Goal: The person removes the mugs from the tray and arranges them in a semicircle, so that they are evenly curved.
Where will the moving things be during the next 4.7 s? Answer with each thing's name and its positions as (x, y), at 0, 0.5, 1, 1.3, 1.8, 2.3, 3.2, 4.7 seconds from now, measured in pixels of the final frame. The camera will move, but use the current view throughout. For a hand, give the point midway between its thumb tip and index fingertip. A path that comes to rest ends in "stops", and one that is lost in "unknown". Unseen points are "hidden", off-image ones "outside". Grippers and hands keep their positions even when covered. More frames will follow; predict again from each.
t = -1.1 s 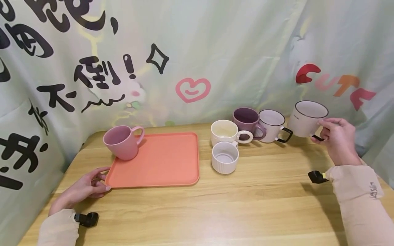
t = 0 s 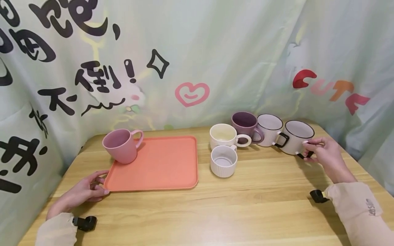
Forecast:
right hand: (307, 144) (306, 144) (307, 145) (308, 147) (304, 146) (308, 148) (306, 146) (243, 108)

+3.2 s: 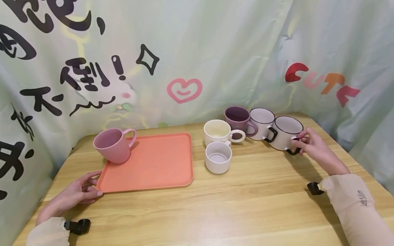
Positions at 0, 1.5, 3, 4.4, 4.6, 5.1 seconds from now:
right hand: (300, 140) (236, 104) (166, 120) (140, 128) (138, 130) (136, 129)

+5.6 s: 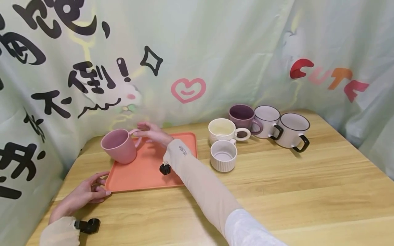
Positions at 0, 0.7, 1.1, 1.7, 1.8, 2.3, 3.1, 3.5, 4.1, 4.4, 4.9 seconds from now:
pink mug: (120, 146) (123, 146) (128, 146) (132, 136) (133, 136) (139, 134) (155, 129) (166, 126) (181, 122) (189, 120) (206, 121)
right hand: (137, 129) (135, 141) (141, 141) (148, 134) (149, 134) (156, 131) (173, 128) (184, 125) (200, 121) (209, 119) (228, 121)

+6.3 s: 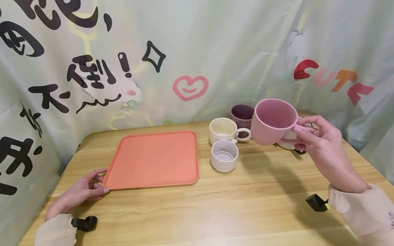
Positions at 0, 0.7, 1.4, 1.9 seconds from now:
pink mug: (273, 122) (309, 122) (340, 126) hidden
right hand: (301, 127) (340, 130) (373, 135) unknown

